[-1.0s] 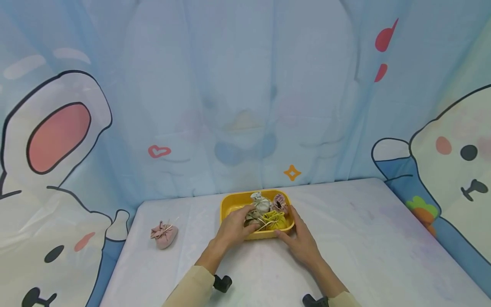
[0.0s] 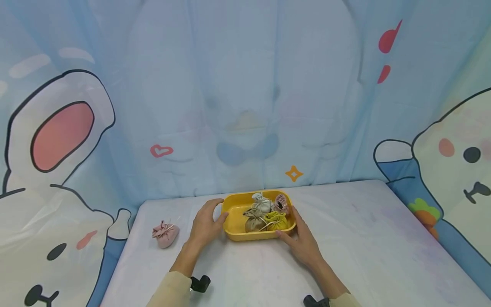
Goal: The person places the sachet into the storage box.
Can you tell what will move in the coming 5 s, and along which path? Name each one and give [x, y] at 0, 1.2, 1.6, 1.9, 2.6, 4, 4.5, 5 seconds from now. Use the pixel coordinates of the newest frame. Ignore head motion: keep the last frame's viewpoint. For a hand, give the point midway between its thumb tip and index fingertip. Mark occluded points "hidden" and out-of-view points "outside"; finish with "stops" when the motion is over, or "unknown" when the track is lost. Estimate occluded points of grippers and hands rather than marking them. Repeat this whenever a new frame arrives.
pink drawstring sachet: [166, 235] hidden hidden hidden [173, 229] [179, 217] [186, 212] [197, 207]
left hand: [240, 204] [200, 207] [196, 211] [194, 214] [191, 222] [197, 213] [203, 210] [213, 204]

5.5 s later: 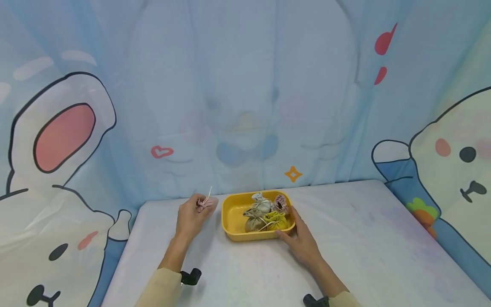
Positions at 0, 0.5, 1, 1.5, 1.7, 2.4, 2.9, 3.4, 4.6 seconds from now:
pink drawstring sachet: [208, 204] [218, 202] [225, 200] [235, 200] [238, 202] [241, 205] [242, 209] [243, 211] [240, 214]
left hand: [224, 201] [234, 200] [241, 197] [250, 198] [253, 198] [256, 203] [257, 206] [258, 207] unknown

